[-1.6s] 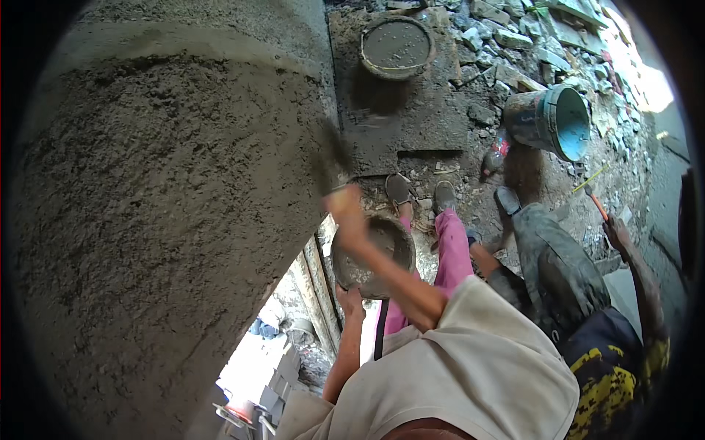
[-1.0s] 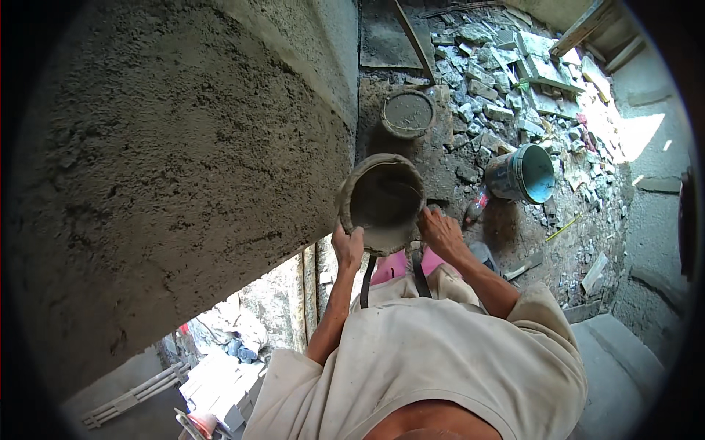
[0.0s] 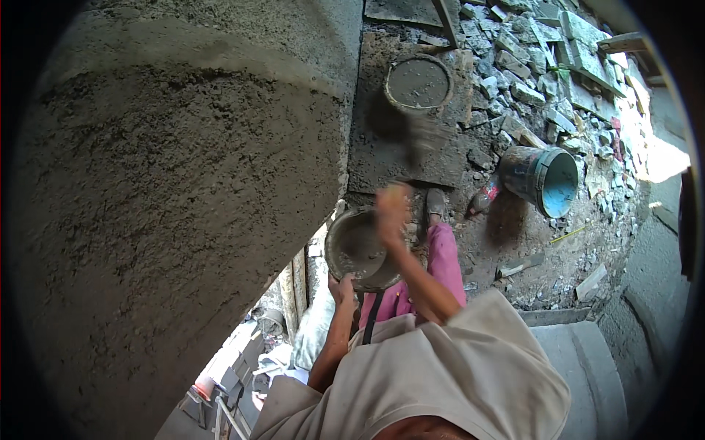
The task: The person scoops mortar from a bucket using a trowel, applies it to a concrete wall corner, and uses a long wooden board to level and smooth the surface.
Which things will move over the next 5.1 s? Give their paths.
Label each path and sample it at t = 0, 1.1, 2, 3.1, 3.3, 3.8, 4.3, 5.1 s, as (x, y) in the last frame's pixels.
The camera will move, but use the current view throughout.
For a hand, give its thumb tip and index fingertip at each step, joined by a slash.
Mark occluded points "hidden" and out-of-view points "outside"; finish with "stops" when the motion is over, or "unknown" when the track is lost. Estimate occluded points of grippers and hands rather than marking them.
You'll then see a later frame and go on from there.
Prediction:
steel trowel with wooden handle: (414, 148) (407, 250) (287, 163) (438, 229) (471, 178) (254, 267) (405, 318) (357, 347)
mortar-coated white bucket: (365, 250) (404, 242) (351, 268) (379, 227) (366, 255) (355, 268) (353, 325) (350, 345)
left hand: (350, 276)/(337, 264) (366, 265)/(345, 234) (334, 286)/(326, 281) (358, 255)/(344, 241) (346, 278)/(333, 260) (324, 290)/(315, 277) (320, 340)/(298, 319) (328, 354)/(316, 338)
right hand: (379, 198)/(386, 198) (436, 265)/(441, 267) (271, 228)/(286, 204) (439, 272)/(436, 272) (438, 214)/(446, 209) (279, 350)/(285, 323) (435, 346)/(443, 333) (378, 358)/(386, 354)

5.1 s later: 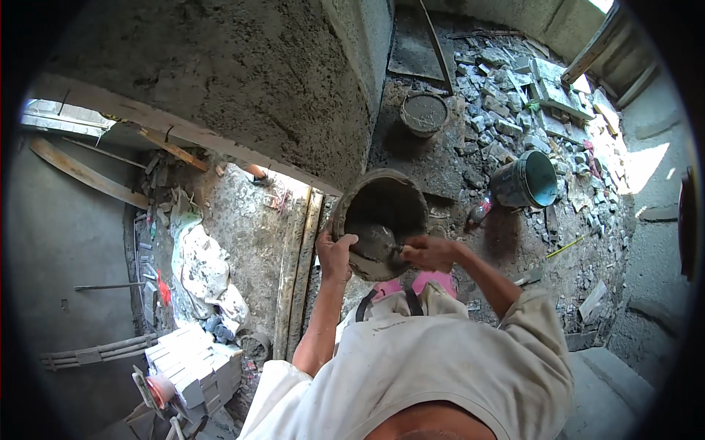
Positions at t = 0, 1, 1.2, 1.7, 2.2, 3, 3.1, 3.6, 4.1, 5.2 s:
steel trowel with wooden handle: (381, 244) (275, 85) (338, 231) (345, 259) (403, 176) (331, 56) (367, 168) (319, 250) (332, 250) (380, 228)
mortar-coated white bucket: (379, 223) (301, 265) (318, 251) (338, 244) (344, 227) (328, 239) (327, 235) (318, 250) (311, 247) (327, 230)
left hand: (354, 236)/(346, 214) (283, 285)/(265, 273) (295, 272)/(279, 253) (315, 261)/(307, 239) (317, 247)/(308, 234) (303, 267)/(293, 259) (301, 264)/(290, 253) (294, 273)/(280, 250) (287, 269)/(273, 250) (298, 252)/(290, 240)
right hand: (404, 254)/(410, 260) (251, 165)/(266, 144) (345, 251)/(345, 225) (361, 280)/(365, 281) (411, 228)/(400, 220) (339, 136)/(337, 108) (398, 215)/(392, 190) (356, 269)/(346, 253) (368, 262)/(361, 249) (392, 275)/(384, 274)

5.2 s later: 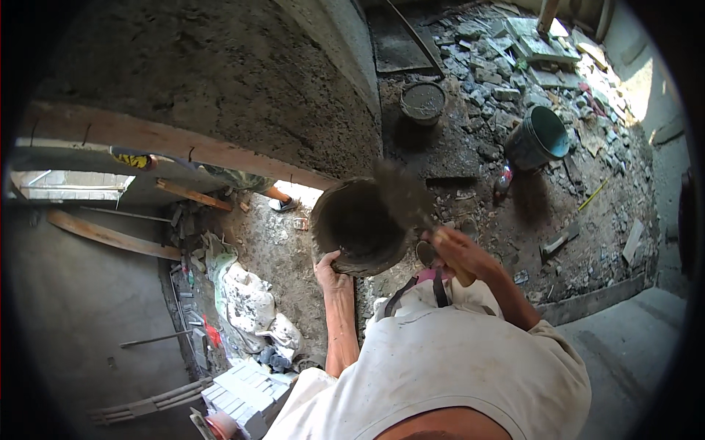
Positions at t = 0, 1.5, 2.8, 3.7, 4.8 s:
steel trowel with wooden handle: (411, 203) (382, 245) (302, 153) (337, 205) (359, 217)
mortar-coated white bucket: (361, 227) (359, 250) (333, 289) (340, 288) (338, 295)
left hand: (338, 254)/(327, 245) (351, 276)/(328, 249) (319, 314)/(313, 307) (323, 313)/(310, 303) (326, 324)/(311, 315)
right hand: (433, 245)/(426, 249) (415, 262)/(411, 253) (291, 206)/(300, 190) (351, 221)/(351, 230) (364, 225)/(361, 236)

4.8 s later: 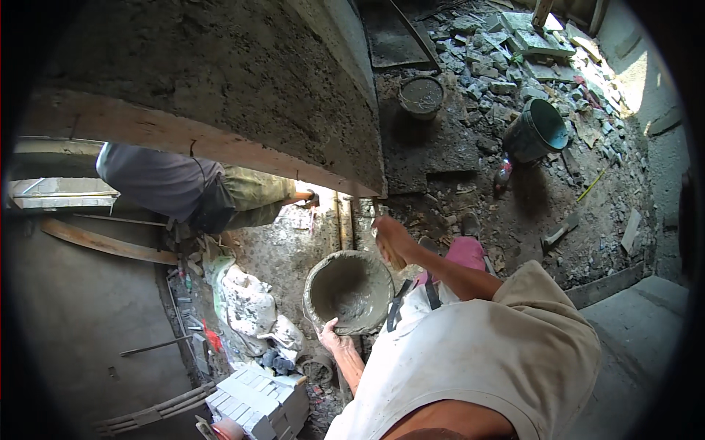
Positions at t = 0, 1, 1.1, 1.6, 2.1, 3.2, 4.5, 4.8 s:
steel trowel with wooden handle: (372, 211) (408, 219) (407, 230) (392, 242) (443, 51) (349, 56) outside (398, 118)
mortar-coated white bucket: (348, 293) (390, 232) (390, 233) (388, 218) (368, 232) (388, 215) (392, 226) (390, 229)
left hand: (336, 322)/(320, 314) (376, 258)/(358, 239) (378, 258)/(352, 235) (361, 251)/(347, 239) (351, 264)/(346, 256) (398, 256)/(388, 254) (382, 266)/(381, 259) (379, 266)/(371, 259)
right hand: (378, 219)/(375, 230) (433, 242)/(426, 223) (438, 249)/(431, 228) (435, 260)/(425, 252) (450, 96)/(445, 90) (356, 60)/(356, 72) (315, 32)/(324, 19) (441, 140)/(434, 128)

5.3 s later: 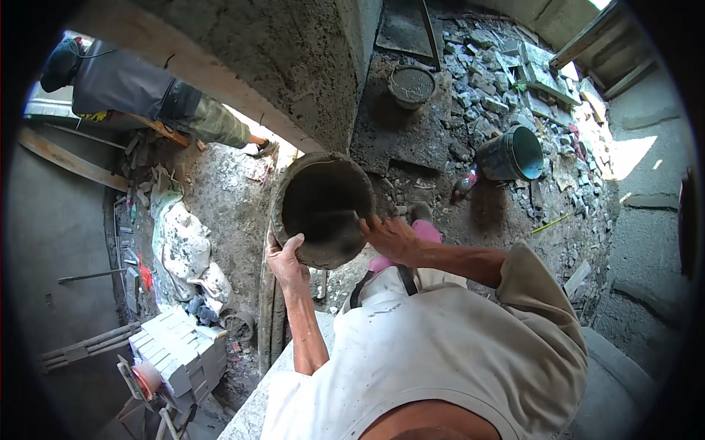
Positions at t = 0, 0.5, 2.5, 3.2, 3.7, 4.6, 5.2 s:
steel trowel with wooden handle: (336, 218) (347, 215) (393, 185) (269, 236) (271, 237) (281, 217) (270, 232)
mortar-coated white bucket: (323, 210) (336, 194) (323, 233) (300, 207) (298, 201) (296, 189) (284, 203)
left hand: (300, 238)/(285, 221) (310, 238)/(284, 204) (291, 275)/(273, 266) (250, 281)/(235, 275) (245, 278)/(230, 270) (248, 279)/(230, 269) (242, 284)/(224, 275)
right hand: (377, 236)/(365, 220) (375, 228)/(373, 210) (408, 222)/(409, 214) (313, 242)/(297, 234) (319, 246)/(307, 239) (325, 229)/(310, 221) (309, 244)/(304, 235)

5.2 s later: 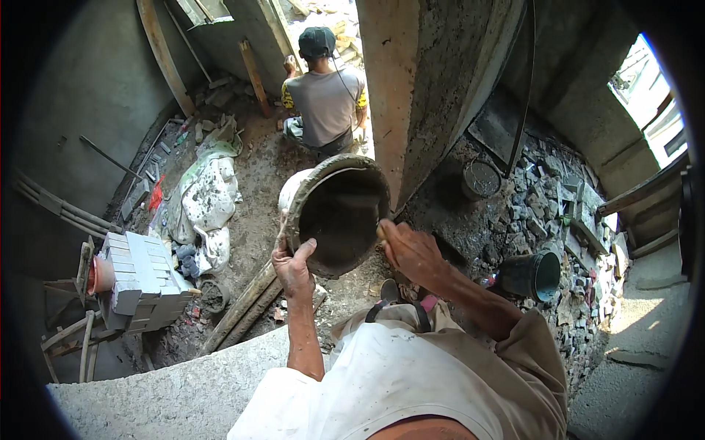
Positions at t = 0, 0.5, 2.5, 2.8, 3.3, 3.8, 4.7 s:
steel trowel with wooden handle: (361, 218) (366, 246) (450, 249) (483, 289) (534, 318) (533, 282) (540, 248)
mortar-coated white bucket: (336, 214) (362, 226) (316, 312) (340, 286) stops
left hand: (313, 243)/(301, 225) (346, 254)/(334, 217) (291, 310)/(278, 305) (293, 323)/(285, 321) (322, 277)/(340, 281) (409, 300)/(397, 296) (421, 273)/(411, 267)
right hand: (387, 245)/(387, 236) (391, 263)/(390, 268) (449, 278)/(449, 276) (475, 298)/(471, 302) (524, 314)/(522, 315) (528, 292)/(528, 294) (536, 261)/(540, 259)

